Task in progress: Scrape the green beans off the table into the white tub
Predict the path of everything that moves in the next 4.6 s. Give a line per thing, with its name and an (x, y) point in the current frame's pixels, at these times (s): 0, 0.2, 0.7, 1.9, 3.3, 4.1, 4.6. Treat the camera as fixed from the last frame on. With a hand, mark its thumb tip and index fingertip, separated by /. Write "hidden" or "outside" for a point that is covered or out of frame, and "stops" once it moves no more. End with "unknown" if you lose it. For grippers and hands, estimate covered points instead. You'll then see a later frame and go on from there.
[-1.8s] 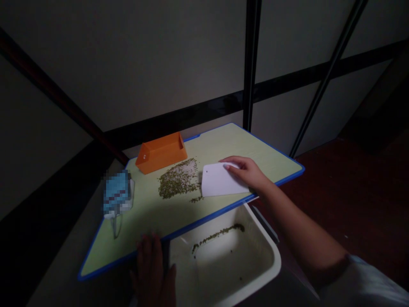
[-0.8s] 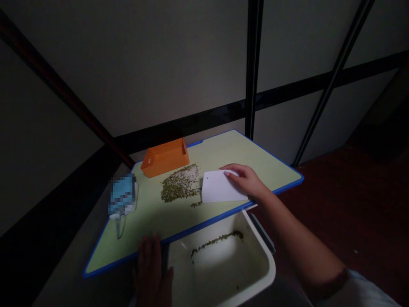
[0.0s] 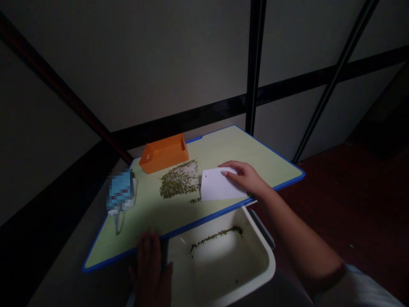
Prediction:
white plastic scraper: (222, 183) (223, 183) (223, 177) (229, 166) (228, 169) (230, 164) (228, 165)
right hand: (222, 172)/(218, 170) (224, 171)/(219, 167) (227, 166)/(232, 167) (236, 157)/(244, 166) (234, 159)/(243, 166) (238, 155)/(246, 164) (239, 154)/(250, 167)

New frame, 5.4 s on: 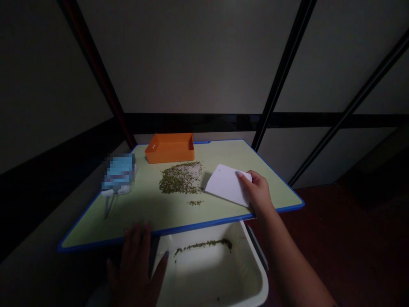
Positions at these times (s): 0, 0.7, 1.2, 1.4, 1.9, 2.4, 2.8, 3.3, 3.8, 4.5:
white plastic scraper: (228, 184) (237, 192) (209, 225) (212, 221) (210, 220) (212, 220) (216, 222) (214, 221) (208, 222) (211, 220)
left hand: (154, 247)/(145, 228) (156, 249)/(154, 227) unknown
right hand: (236, 172)/(243, 183) (250, 191)/(249, 199) (221, 238)/(218, 237) (223, 236)/(219, 232) (223, 234)/(216, 227) (224, 233)/(218, 228) (228, 239)/(224, 231) (223, 237)/(219, 230) (218, 240)/(214, 229) (221, 237)/(217, 228)

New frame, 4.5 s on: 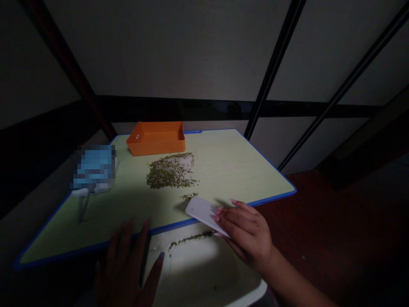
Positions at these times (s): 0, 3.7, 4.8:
white plastic scraper: (208, 215) (219, 172) (216, 175)
right hand: (220, 233)/(215, 223) (218, 156)/(222, 160) (216, 159)/(220, 162)

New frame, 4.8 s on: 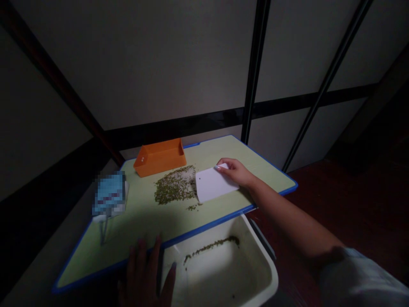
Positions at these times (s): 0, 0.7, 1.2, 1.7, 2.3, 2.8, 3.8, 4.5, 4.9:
white plastic scraper: (216, 182) (215, 183) (215, 184) (215, 185) (215, 185) (214, 186) (212, 190) stops
right hand: (212, 169)/(218, 170) (212, 170)/(217, 171) (211, 171)/(218, 172) (211, 171)/(218, 172) (211, 172)/(217, 173) (210, 173)/(217, 173) (209, 179)/(215, 178) stops

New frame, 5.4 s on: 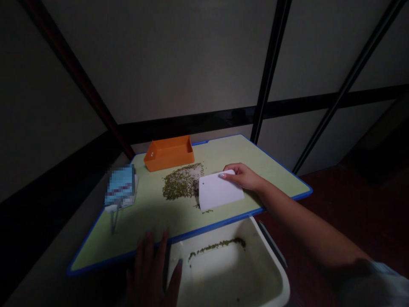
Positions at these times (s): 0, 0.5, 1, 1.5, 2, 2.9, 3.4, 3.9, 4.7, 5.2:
white plastic scraper: (220, 190) (218, 191) (221, 194) (218, 203) (218, 203) (219, 173) (222, 183) (226, 179) (225, 176) (228, 176)
right hand: (218, 177)/(225, 179) (216, 180)/(224, 181) (218, 185)/(219, 182) (217, 192)/(215, 188) (218, 193)/(216, 188) (227, 163)/(225, 162) (223, 170)/(220, 170) (226, 167)/(225, 167) (226, 164)/(225, 165) (229, 163)/(227, 164)

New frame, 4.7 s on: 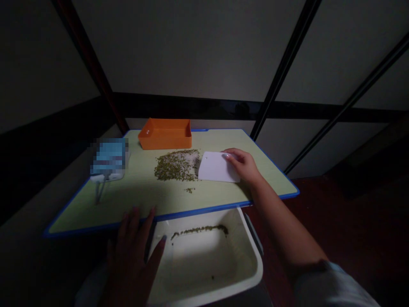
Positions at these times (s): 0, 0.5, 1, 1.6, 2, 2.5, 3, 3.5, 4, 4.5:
white plastic scraper: (219, 166) (223, 167) (223, 166) (221, 170) (220, 172) (219, 174) (216, 184) (218, 186) (218, 168) (217, 170)
right hand: (223, 154)/(221, 155) (225, 154)/(224, 155) (226, 153)/(224, 154) (223, 156)/(221, 157) (221, 158)/(219, 160) (219, 160)/(216, 161) (214, 169)/(213, 169) (216, 171)/(217, 171) (222, 156)/(222, 156) (219, 158)/(219, 158)

